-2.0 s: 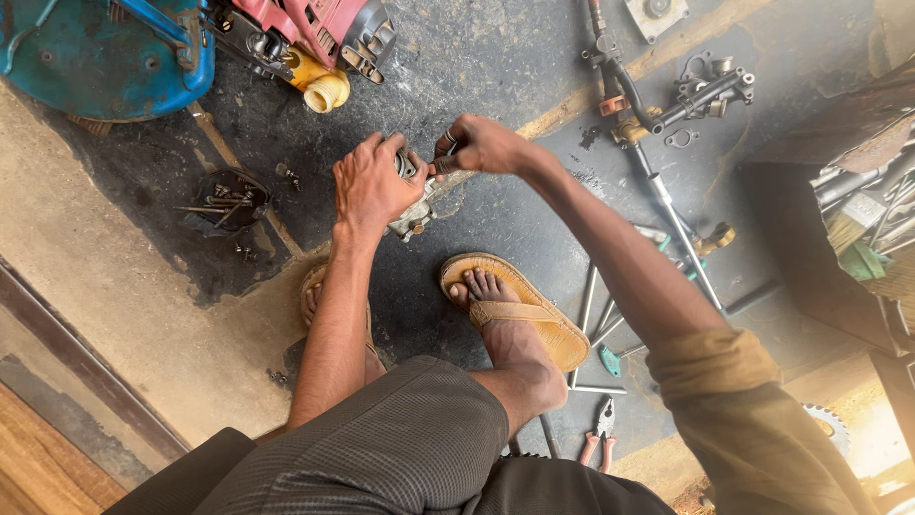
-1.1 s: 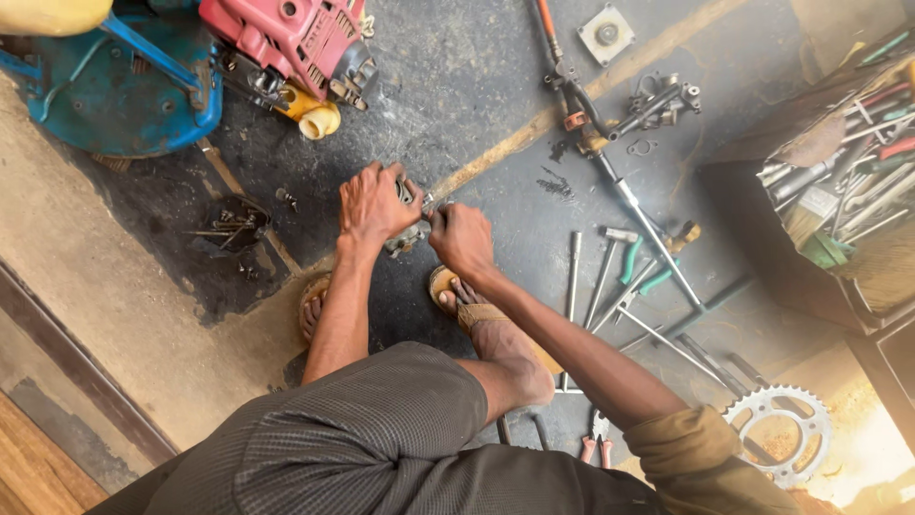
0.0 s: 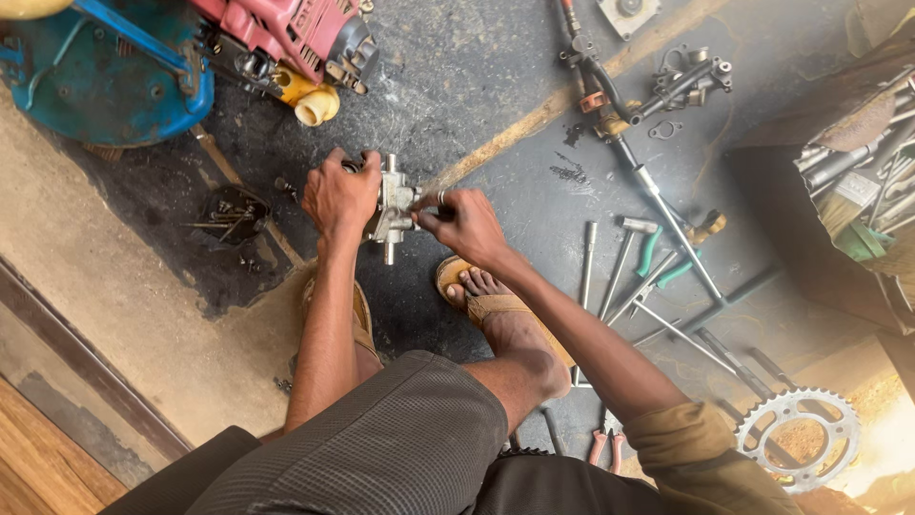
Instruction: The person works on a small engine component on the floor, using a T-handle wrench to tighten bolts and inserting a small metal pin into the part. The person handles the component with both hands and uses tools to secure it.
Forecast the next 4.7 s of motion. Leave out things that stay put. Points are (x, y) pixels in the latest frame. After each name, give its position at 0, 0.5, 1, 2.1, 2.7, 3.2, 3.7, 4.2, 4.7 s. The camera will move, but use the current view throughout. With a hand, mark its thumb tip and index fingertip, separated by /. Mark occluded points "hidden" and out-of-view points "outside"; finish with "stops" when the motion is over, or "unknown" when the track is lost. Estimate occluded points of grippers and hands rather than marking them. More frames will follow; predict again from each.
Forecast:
silver metal pump housing: (390, 205) (392, 211) (395, 203) (408, 201) (410, 208) (412, 211) (420, 203) (419, 209) (413, 214)
small steel spanner: (422, 210) (403, 179) (409, 234) (407, 230) (427, 214) (429, 207) (422, 232) (433, 219) (424, 202)
left hand: (373, 150)/(341, 149) (378, 144)/(344, 147) (369, 146)/(349, 161) (386, 135)/(366, 153) (392, 144)/(363, 146) (405, 156)/(383, 166) (406, 148)/(372, 148) (403, 152)/(371, 155) (402, 154)/(376, 166)
right hand: (422, 218)/(414, 212) (412, 195)/(416, 189) (418, 245)/(420, 238) (411, 240)/(415, 234) (433, 217)/(431, 214) (432, 207)/(427, 210) (428, 241)/(433, 239) (437, 221)/(434, 216) (428, 205)/(422, 195)

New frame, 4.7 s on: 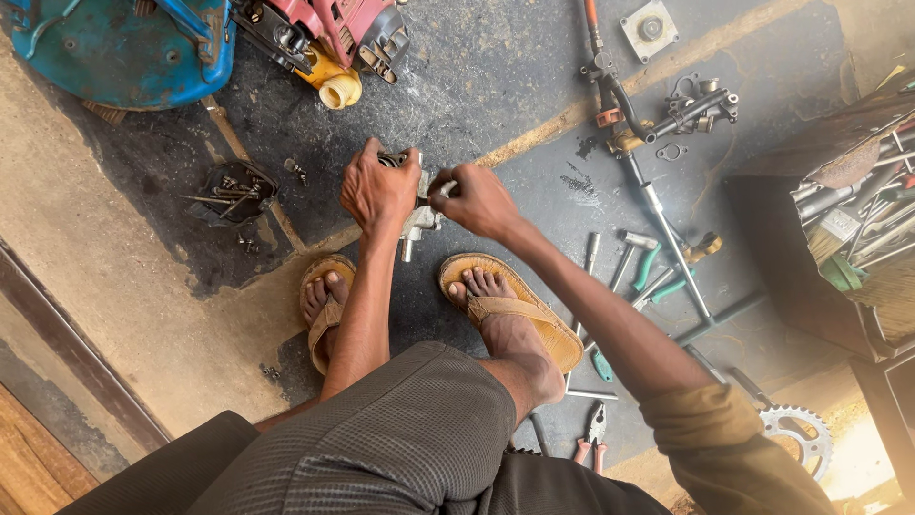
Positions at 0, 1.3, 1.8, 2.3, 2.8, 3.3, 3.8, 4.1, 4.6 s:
small steel spanner: (432, 199) (437, 213) (432, 193) (430, 182) (428, 204) (418, 223) (408, 231) (398, 236) (422, 238)
left hand: (416, 148)/(388, 158) (408, 151)/(386, 158) (413, 147)/(385, 154) (423, 151)/(395, 160) (418, 153)/(393, 155) (415, 158)/(394, 162) (413, 158)/(392, 161) (414, 159)/(387, 161) (449, 172)/(419, 160)
right hand: (436, 202)/(430, 191) (441, 219)/(433, 209) (432, 196)/(427, 192) (441, 200)/(446, 203) (436, 205)/(442, 220) (420, 219)/(425, 234) (413, 240)/(416, 240) (393, 245)/(406, 240) (414, 233)/(412, 258)

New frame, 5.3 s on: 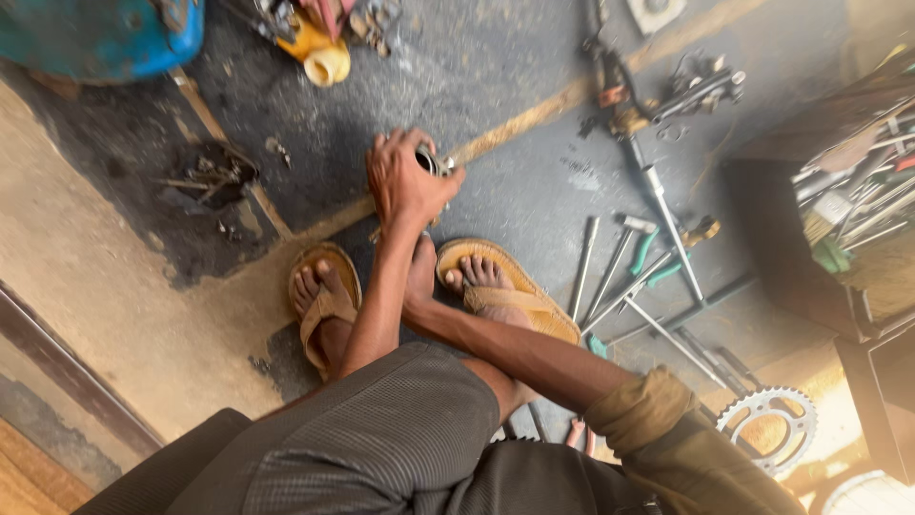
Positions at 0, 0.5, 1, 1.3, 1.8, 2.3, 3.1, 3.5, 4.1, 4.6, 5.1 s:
silver metal pump housing: (430, 169) (446, 198) (426, 210) (461, 214) (449, 200) (452, 202) (452, 202) (455, 198) stops
small steel spanner: hidden hidden hidden (485, 262) (484, 215) (477, 178) (466, 217) (472, 184) (471, 187) (488, 198) (475, 182)
left hand: (457, 170)/(431, 154) (466, 217)/(451, 160) (432, 241)/(428, 176) (460, 250)/(465, 186) (444, 193)/(449, 170) (441, 180)/(443, 166) (432, 166)/(435, 155) (442, 166)/(439, 156) (436, 162)/(440, 153) (445, 173)/(446, 158) (446, 175)/(444, 159)
right hand: (383, 234)/(396, 229) (412, 262)/(407, 255) (390, 304)/(389, 293) (477, 280)/(470, 277) (496, 217)/(490, 221) (468, 183)/(473, 182) (473, 230)/(468, 222) (484, 184)/(484, 179) (467, 183)/(470, 177) (502, 204)/(498, 208) (483, 181)/(486, 186)

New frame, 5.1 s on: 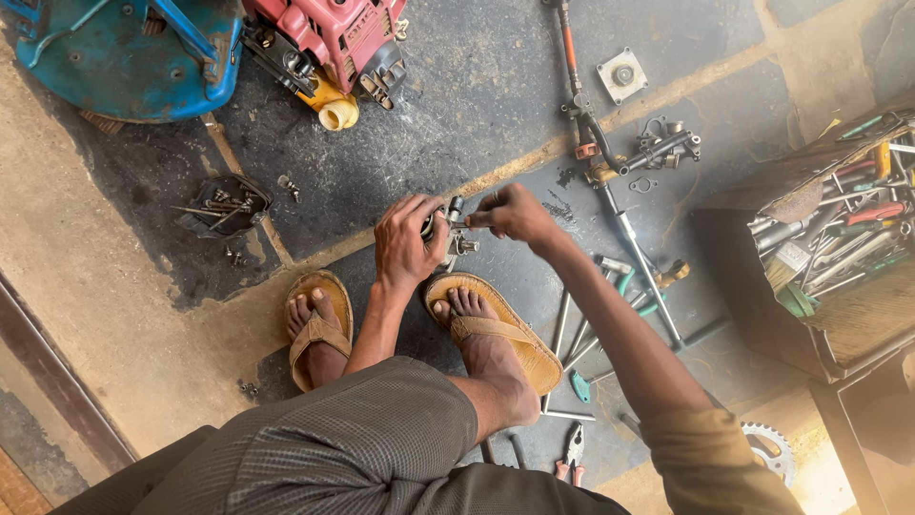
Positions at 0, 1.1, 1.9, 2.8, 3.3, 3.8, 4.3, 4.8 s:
small steel spanner: (466, 223) (470, 231) (463, 253) (464, 216) (462, 225) (461, 233) (461, 218) (467, 227)
left hand: (438, 214)/(437, 200) (440, 221)/(440, 204) (458, 216)/(453, 200) (437, 229)/(431, 205) (424, 212)/(427, 206) (432, 222)/(428, 201) (438, 235)/(429, 213) (452, 232)/(448, 217)
right hand: (473, 222)/(476, 227) (477, 232)/(478, 229) (462, 258)/(455, 268) (456, 226)/(456, 229) (455, 235)/(455, 233) (467, 233)/(465, 235) (452, 225)/(451, 226) (458, 231)/(481, 248)

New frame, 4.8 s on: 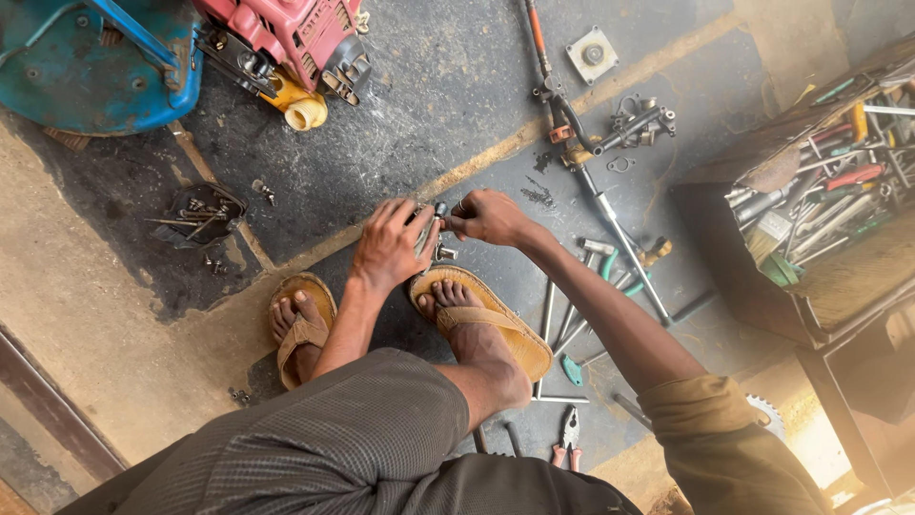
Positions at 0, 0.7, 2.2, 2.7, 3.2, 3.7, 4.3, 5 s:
silver metal pump housing: (430, 237) (430, 234) (411, 233) (381, 239) (385, 236) (386, 231) (378, 232) (377, 247)
small steel spanner: (448, 219) (447, 218) (435, 250) (456, 256) (423, 223) (418, 224) (500, 245) (504, 262)
left hand: (434, 226)/(429, 210) (429, 221)/(422, 207) (415, 253)/(382, 208) (349, 269)/(379, 215) (399, 263)/(364, 219) (390, 235)/(359, 216) (383, 246)/(355, 217) (371, 264)/(366, 231)
right hand: (438, 224)/(463, 240) (440, 217)/(460, 225) (439, 257)/(437, 255) (468, 269)/(465, 267) (431, 222)/(437, 223) (426, 228)/(429, 227) (505, 272)/(508, 253) (602, 330)/(604, 315)

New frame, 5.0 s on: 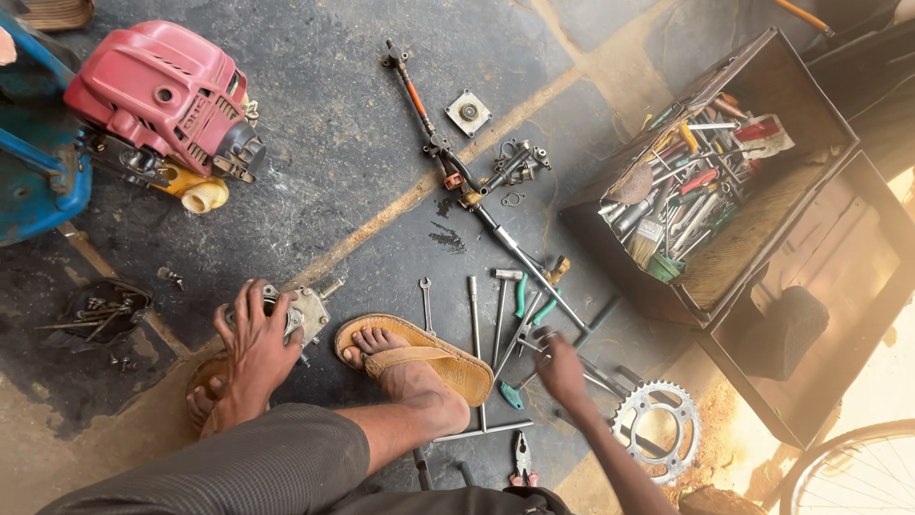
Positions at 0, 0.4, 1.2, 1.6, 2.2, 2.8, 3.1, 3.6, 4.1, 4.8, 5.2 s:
silver metal pump housing: (303, 313) (304, 310) (314, 299) (318, 301) (319, 299) (313, 298) (318, 295) (327, 290) stops
T-handle socket wrench: (478, 351) (477, 350) (450, 363) (255, 390) (226, 372) (228, 389) (199, 380) (174, 403) (216, 408) (193, 432) (153, 428)
left hand: (299, 331)/(290, 299) (301, 328)/(290, 294) (319, 321)/(276, 273) (324, 324)/(279, 272) (329, 323)/(283, 273) (334, 324)/(280, 272) (337, 299)/(287, 266) (336, 277)/(292, 252) (339, 280)/(303, 268) (321, 296)/(309, 272) (338, 299)/(312, 260)
right hand: (537, 352)/(536, 338) (483, 425)/(492, 421) (539, 324)/(529, 297) (398, 346)/(360, 320) (353, 353)/(314, 326) (315, 350)/(270, 351) (251, 352)/(179, 340) (339, 282)/(280, 317) (346, 306)/(351, 265) (318, 375)/(328, 376) (292, 375)/(289, 376)

